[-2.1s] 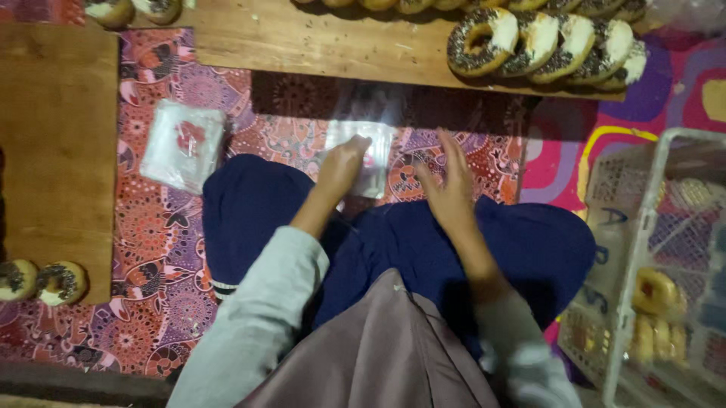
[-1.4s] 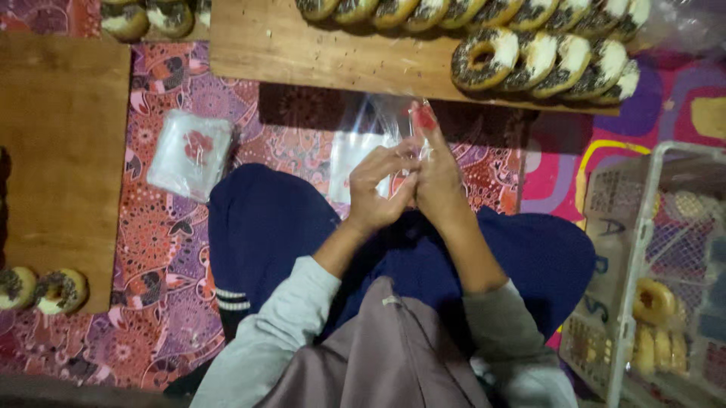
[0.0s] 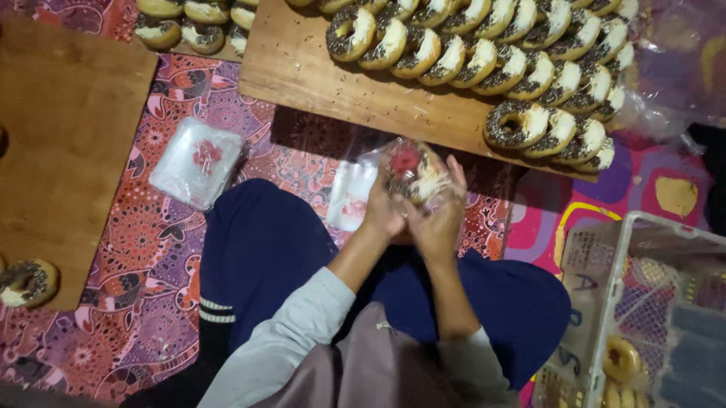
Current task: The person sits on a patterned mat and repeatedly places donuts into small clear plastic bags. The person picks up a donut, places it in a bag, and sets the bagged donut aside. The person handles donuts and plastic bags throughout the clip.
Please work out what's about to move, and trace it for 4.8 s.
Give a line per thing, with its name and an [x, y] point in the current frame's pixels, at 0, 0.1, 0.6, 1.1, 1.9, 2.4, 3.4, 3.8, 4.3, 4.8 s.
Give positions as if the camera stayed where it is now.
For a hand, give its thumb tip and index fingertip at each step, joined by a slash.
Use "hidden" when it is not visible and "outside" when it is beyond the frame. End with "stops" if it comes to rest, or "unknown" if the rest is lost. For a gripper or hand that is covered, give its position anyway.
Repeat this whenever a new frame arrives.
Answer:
chocolate sprinkle and cream donut: [415, 173] [420, 166] [369, 192] [239, 286] [239, 282] [253, 279] [271, 258] [271, 259] [301, 246] [411, 215]
clear plastic bag with red logo: [406, 170] [410, 163] [371, 186] [261, 269] [256, 269] [264, 265] [274, 256] [273, 258] [301, 246] [411, 215]
left hand: [378, 154]/[410, 147] [411, 180]/[427, 178] [380, 263]/[375, 222] [231, 264]/[239, 262] [244, 268]/[249, 257] [228, 271]/[231, 261] [247, 273]/[246, 287] [248, 278]/[246, 293] [277, 256]/[273, 272] [387, 218]/[380, 224]
right hand: [397, 201]/[436, 161] [407, 191]/[439, 157] [372, 215]/[394, 172] [251, 277]/[260, 267] [267, 273]/[254, 260] [346, 231]/[348, 215] [304, 252]/[319, 261] [325, 229]/[314, 232] [387, 218]/[383, 211] [418, 205]/[417, 203]

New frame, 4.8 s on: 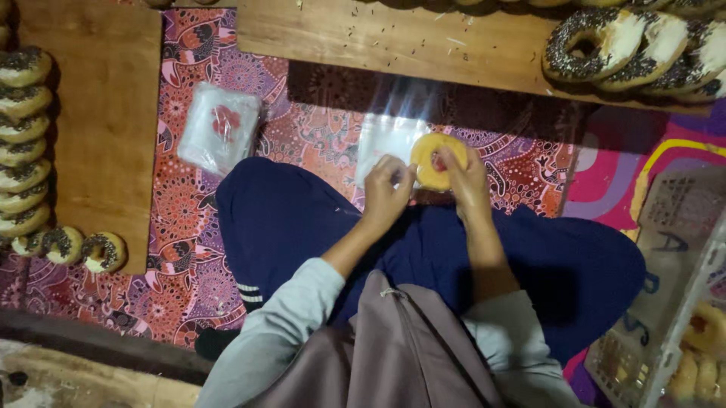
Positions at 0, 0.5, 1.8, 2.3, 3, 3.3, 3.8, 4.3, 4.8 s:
chocolate sprinkle and cream donut: [591, 45] [591, 45] [566, 44] [483, 114] [428, 98] [336, 165] [263, 264] [282, 261] [272, 256]
clear plastic bag with red logo: [388, 147] [386, 156] [450, 98] [437, 93] [421, 103] [336, 165] [263, 252] [281, 257] [271, 253]
left hand: [411, 167]/[403, 175] [388, 154]/[389, 146] [411, 66]/[423, 65] [387, 73]/[416, 50] [441, 165]/[434, 160] [368, 223]/[362, 198] [242, 237]/[254, 228] [259, 242]/[263, 229] [248, 250]/[258, 239]
right hand: [447, 148]/[446, 145] [414, 136]/[444, 113] [559, 92]/outside [463, 149]/[511, 94] [449, 130]/[466, 78] [362, 194]/[366, 140] [259, 256]/[251, 245] [290, 196]/[282, 175] [356, 174]/[364, 162]

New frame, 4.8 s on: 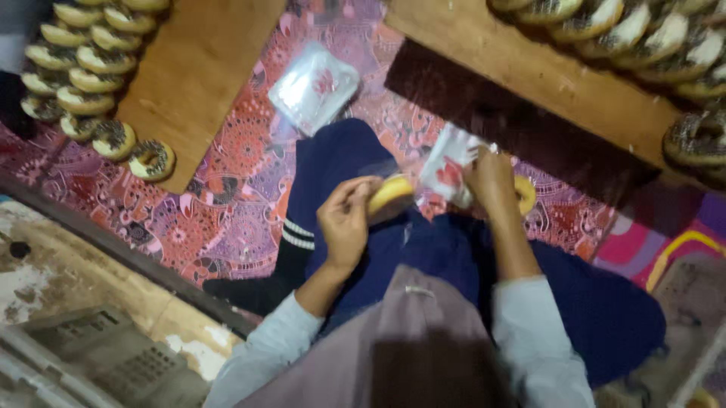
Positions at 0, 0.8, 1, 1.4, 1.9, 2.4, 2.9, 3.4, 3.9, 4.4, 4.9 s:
chocolate sprinkle and cream donut: [389, 196] [376, 184] [373, 197] [429, 197] [523, 179] [520, 199] stops
chocolate sprinkle and cream donut: [697, 141] [697, 141] [697, 141] [697, 141] [697, 141] [697, 141] [697, 141] [697, 141] [690, 152] [583, 133] [562, 129]
clear plastic bag with red logo: [389, 193] [376, 184] [373, 197] [429, 197] [523, 179] [520, 199] stops
clear plastic bag with red logo: [453, 164] [453, 164] [453, 164] [453, 164] [453, 164] [470, 169] [508, 150] [595, 143] [573, 113] [597, 120] [584, 135]
left hand: [363, 185]/[373, 179] [339, 187]/[343, 195] [346, 206]/[343, 220] [402, 205]/[396, 213] [499, 182]/[492, 182] [468, 160]/[473, 153] [508, 114]/[513, 91] [595, 122]/[597, 108] [541, 77]/[571, 84] [564, 90]/[601, 82] [559, 220]/[580, 186]
right hand: [456, 163]/[463, 157] [415, 167]/[418, 185] [398, 194]/[402, 210] [478, 197]/[474, 198] [537, 179]/[529, 179] [532, 158]/[557, 149] [563, 148]/[580, 128] [583, 174]/[585, 157] [663, 175]/outside [575, 148]/[657, 118] [588, 157]/[617, 124]

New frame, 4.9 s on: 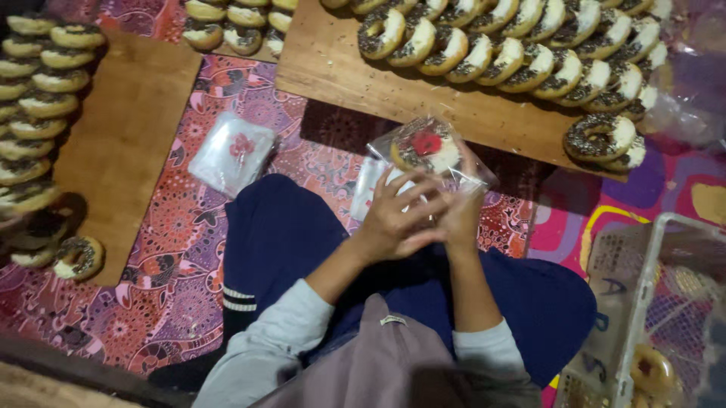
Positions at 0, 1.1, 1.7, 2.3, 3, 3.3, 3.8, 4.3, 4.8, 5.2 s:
chocolate sprinkle and cream donut: [430, 218] [430, 218] [430, 218] [430, 218] [430, 218] [430, 217] [431, 215] [443, 195] [558, 251] outside
chocolate sprinkle and cream donut: [434, 213] [434, 213] [434, 213] [434, 213] [434, 213] [433, 211] [431, 209] [437, 195] [551, 261] outside
chocolate sprinkle and cream donut: [425, 151] [261, 263] [284, 280] [278, 248] [319, 236] [444, 213] [432, 201] [434, 194] [550, 279] outside
clear plastic bag with red logo: [430, 219] [430, 219] [430, 219] [430, 219] [430, 219] [430, 217] [431, 215] [444, 195] [558, 251] outside
clear plastic bag with red logo: [434, 213] [434, 213] [434, 213] [434, 213] [434, 213] [433, 211] [431, 209] [437, 195] [551, 261] outside
clear plastic bag with red logo: [429, 155] [253, 262] [279, 274] [276, 249] [318, 236] [443, 213] [432, 200] [438, 193] [553, 279] outside
left hand: [435, 232]/[439, 199] [260, 243]/[264, 235] [232, 239]/[259, 231] [260, 254]/[257, 272] [303, 237]/[300, 248] [423, 208]/[417, 217] [431, 210]/[413, 212] [416, 210]/[416, 194] [504, 260]/[505, 225] [516, 251]/[513, 228]
right hand: [438, 173]/[455, 139] [269, 241]/[252, 220] [313, 240]/[295, 239] [317, 241]/[324, 251] [473, 196]/[495, 185] [462, 199]/[464, 198] [453, 185]/[458, 191] [488, 202]/[483, 198] [572, 274]/[572, 238] [723, 379]/outside

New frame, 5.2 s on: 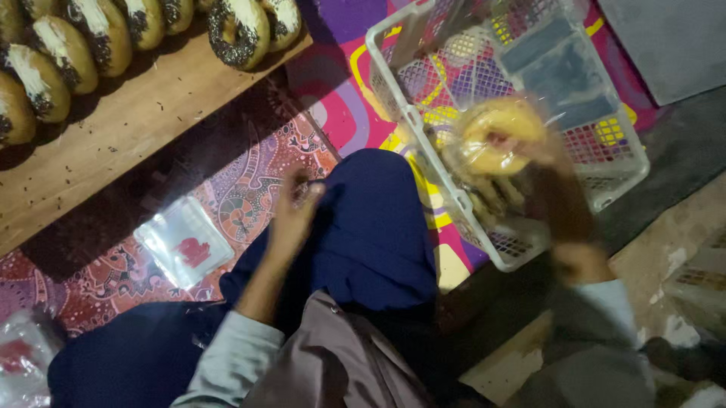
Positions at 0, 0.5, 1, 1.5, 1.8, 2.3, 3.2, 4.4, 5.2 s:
chocolate sprinkle and cream donut: [495, 147] [466, 150] [430, 177] [430, 177] [430, 177] [430, 177] [430, 177] hidden hidden
chocolate sprinkle and cream donut: [498, 141] [477, 142] [438, 171] [438, 171] [438, 171] [438, 171] [438, 171] hidden hidden
chocolate sprinkle and cream donut: [501, 133] [488, 135] [448, 165] [448, 165] [448, 165] [448, 165] [448, 165] hidden hidden
chocolate sprinkle and cream donut: [239, 32] [239, 32] [239, 32] [239, 32] [239, 32] [269, 42] [139, 169] [98, 296] outside
clear plastic bag with red logo: [495, 147] [466, 150] [430, 177] [430, 177] [430, 177] [430, 177] [430, 177] hidden hidden
clear plastic bag with red logo: [498, 141] [477, 142] [438, 171] [438, 171] [438, 171] [438, 171] [438, 171] hidden hidden
clear plastic bag with red logo: [501, 133] [488, 135] [448, 165] [448, 165] [448, 165] [448, 165] [448, 165] hidden hidden
clear plastic bag with red logo: [184, 243] [184, 243] [203, 237] [150, 247] [127, 197] [162, 141] [121, 160] [97, 290] outside
left hand: [317, 191]/[303, 172] [182, 229]/[167, 222] [202, 239]/[197, 218] [98, 223]/[71, 211] [137, 222]/[94, 211] [109, 132]/[124, 122] [114, 177]/[124, 139] [170, 334]/[119, 319] outside
right hand: [491, 157]/[481, 128] [481, 127]/[501, 91] [247, 182]/[244, 147] [137, 226]/[111, 203] [154, 221]/[106, 178] [296, 72]/[271, 6] [164, 201]/[152, 146] [140, 281]/[114, 252] [77, 407]/outside

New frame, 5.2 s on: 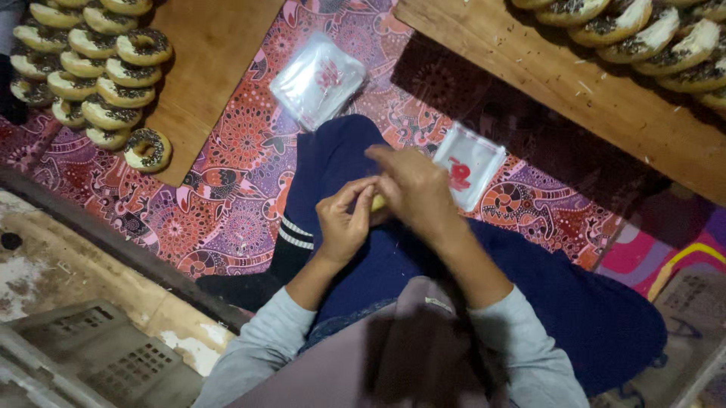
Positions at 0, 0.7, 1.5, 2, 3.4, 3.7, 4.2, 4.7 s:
chocolate sprinkle and cream donut: [381, 203] [380, 198] [506, 200] [528, 215] stops
chocolate sprinkle and cream donut: outside outside outside outside outside [533, 2] [471, 52] [493, 61]
clear plastic bag with red logo: [381, 199] [379, 197] [506, 200] [528, 215] stops
clear plastic bag with red logo: [467, 167] [467, 167] [467, 167] [467, 175] [455, 37] [435, 24] [449, 17] [484, 36]
left hand: [364, 189]/[370, 181] [349, 175]/[356, 180] [472, 168]/[472, 161] [462, 163]/[467, 157] [427, 11]/[421, 4] [406, 2]/[410, 1] outside [442, 22]/[459, 10]
right hand: [393, 170]/[388, 144] [414, 170]/[397, 175] [525, 186]/[522, 176] [529, 153]/[526, 153] [517, 24]/outside [509, 30]/outside [467, 78]/[511, 27] [488, 89]/[541, 39]

